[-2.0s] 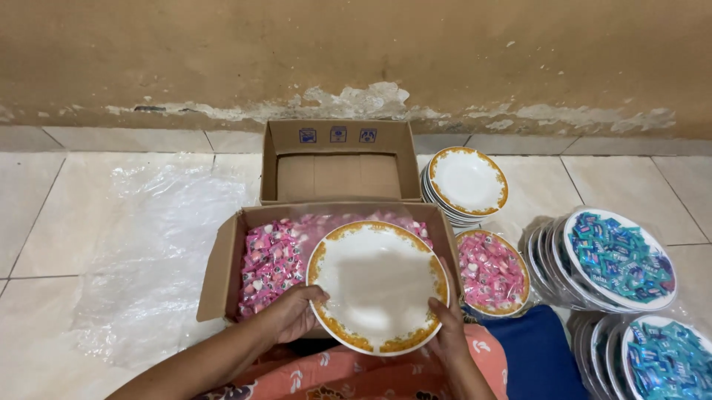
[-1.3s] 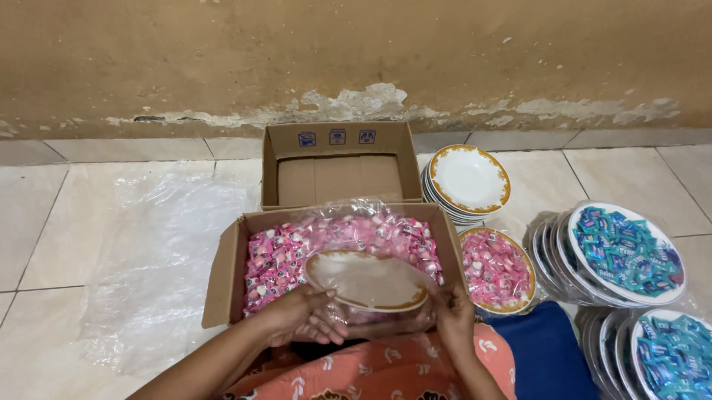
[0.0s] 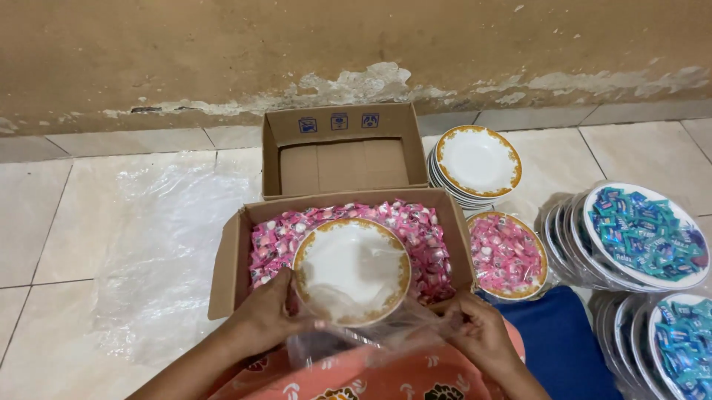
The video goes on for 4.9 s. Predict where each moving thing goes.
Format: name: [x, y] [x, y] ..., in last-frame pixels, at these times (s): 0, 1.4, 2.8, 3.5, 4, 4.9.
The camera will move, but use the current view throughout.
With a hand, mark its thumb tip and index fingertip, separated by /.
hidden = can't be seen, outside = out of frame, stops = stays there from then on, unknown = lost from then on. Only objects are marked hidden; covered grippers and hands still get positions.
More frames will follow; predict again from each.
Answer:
white plate with gold rim: [352, 272] [353, 273] [359, 263] [357, 263] [355, 251] [354, 255]
clear plastic bag: [363, 298] [357, 286] [360, 275] [360, 273] [358, 265] [357, 266]
left hand: [322, 328]/[302, 291] [320, 289]/[312, 284] [322, 292]/[314, 275] [309, 277]/[309, 269] [314, 270]/[308, 262] [320, 271]/[313, 266]
right hand: [438, 327]/[449, 330] [406, 313]/[413, 282] [424, 263]/[428, 252] [416, 276]/[408, 266] [415, 258]/[421, 256] [406, 254]/[406, 253]

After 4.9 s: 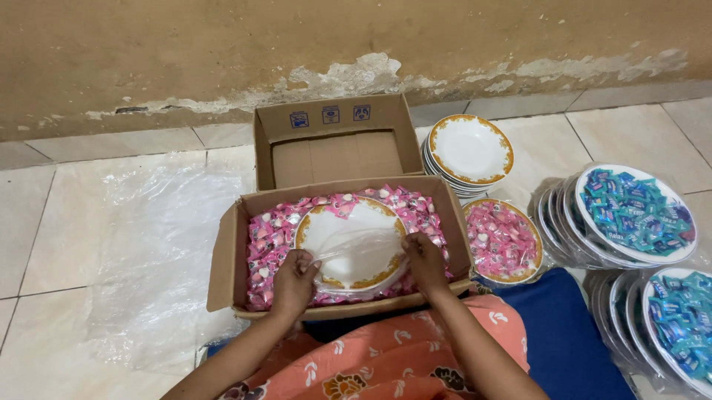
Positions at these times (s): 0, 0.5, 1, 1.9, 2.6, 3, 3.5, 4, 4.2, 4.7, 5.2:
handful of pink candies: hidden hidden hidden hidden hidden hidden hidden [267, 240] [301, 235] [351, 249] [361, 254]
left hand: [318, 263]/[311, 259] [316, 267]/[318, 263] [323, 285]/[329, 248] [285, 281]/[282, 249] [269, 268]/[280, 263] [271, 250]/[279, 246] [289, 259]/[285, 245] [274, 244]/[270, 232] [307, 240]/[306, 227] [354, 262]/[354, 245] [357, 255]/[359, 230]
right hand: [404, 243]/[403, 242] [415, 239]/[416, 234] [408, 259]/[398, 240] [411, 242]/[400, 218] [413, 247]/[404, 229] [411, 247]/[404, 232] [416, 250]/[413, 234] [409, 249]/[403, 231] [405, 251]/[400, 236] [413, 238]/[420, 233] [385, 254]/[391, 246]

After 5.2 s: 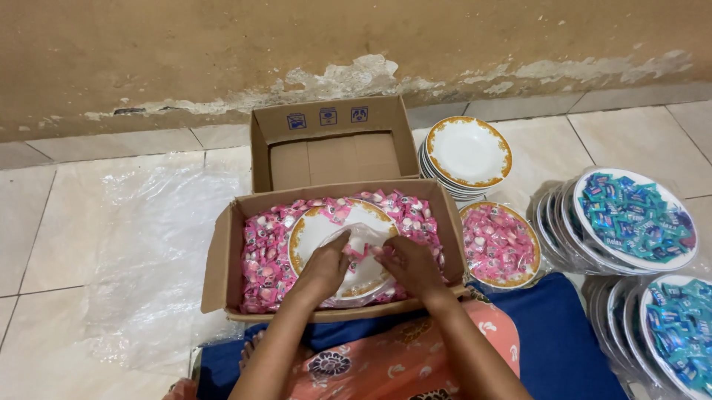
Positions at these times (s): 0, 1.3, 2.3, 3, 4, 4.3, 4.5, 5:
handful of pink candies: hidden hidden hidden hidden [258, 238] [287, 226] [345, 255] hidden
handful of pink candies: hidden hidden hidden hidden [435, 233] [434, 241] [378, 265] hidden
left hand: [348, 255]/[351, 230] [269, 262]/[274, 249] [340, 257]/[344, 242] [286, 267]/[283, 252] [264, 243]/[257, 231] [291, 235]/[294, 218] [337, 264]/[349, 252] [338, 265]/[344, 240]
right hand: [377, 254]/[383, 246] [424, 240]/[421, 228] [366, 274]/[361, 246] [408, 269]/[405, 245] [429, 236]/[430, 215] [425, 237]/[421, 226] [382, 263]/[374, 253] [367, 268]/[350, 248]

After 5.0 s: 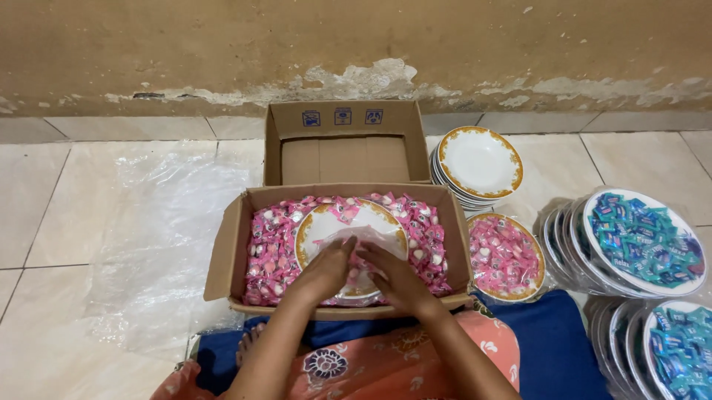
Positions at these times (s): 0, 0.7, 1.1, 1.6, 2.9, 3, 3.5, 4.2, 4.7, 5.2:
left hand: [344, 265]/[351, 241] [285, 266]/[288, 262] [278, 247]/[275, 239] [357, 267]/[366, 255] [296, 273]/[291, 240] [292, 268]/[290, 243] [283, 245]/[275, 246] [280, 256]/[282, 242] [278, 235]/[277, 215] [341, 268]/[348, 258]
right hand: [373, 271]/[357, 249] [419, 260]/[416, 251] [438, 239]/[435, 223] [424, 248]/[424, 245] [413, 234]/[407, 220] [416, 258]/[409, 234] [427, 241]/[421, 231] [411, 267]/[407, 252] [427, 239]/[426, 235] [407, 262]/[405, 246]

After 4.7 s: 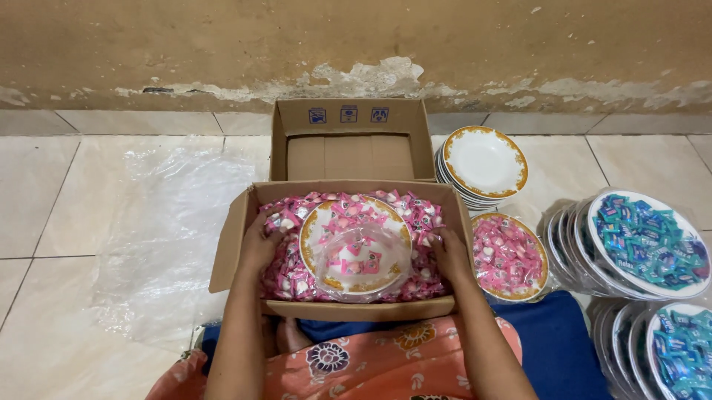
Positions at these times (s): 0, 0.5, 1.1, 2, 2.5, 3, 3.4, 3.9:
left hand: [281, 231]/[281, 211] [344, 265]/[351, 255] [319, 242]/[324, 236] [278, 259]/[283, 255] [278, 248]/[284, 239] [280, 235]/[288, 221] [328, 252]/[345, 236] [331, 236]/[344, 229]
right hand: [430, 237]/[429, 234] [409, 260]/[408, 244] [420, 235]/[412, 222] [429, 251]/[429, 234] [433, 248]/[435, 231] [429, 252]/[436, 225] [422, 251]/[428, 230] [398, 246]/[385, 240]

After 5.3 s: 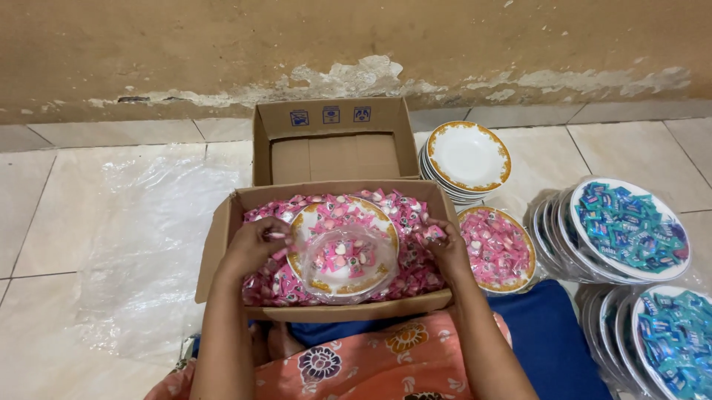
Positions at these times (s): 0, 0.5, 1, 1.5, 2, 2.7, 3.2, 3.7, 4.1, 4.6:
left hand: [291, 246]/[293, 234] [342, 283]/[345, 277] [338, 264]/[332, 248] [324, 251]/[333, 250] [279, 259]/[281, 254] [264, 249]/[261, 246] [324, 266]/[320, 263] [327, 257]/[330, 258] [284, 273]/[278, 248] [263, 259]/[270, 252]
right hand: [420, 240]/[430, 216] [365, 280]/[349, 255] [345, 265]/[342, 241] [384, 248]/[373, 241] [408, 265]/[402, 252] [415, 242]/[419, 235] [394, 264]/[399, 247] [374, 258]/[369, 244] [410, 265]/[404, 241] [410, 251]/[412, 232]

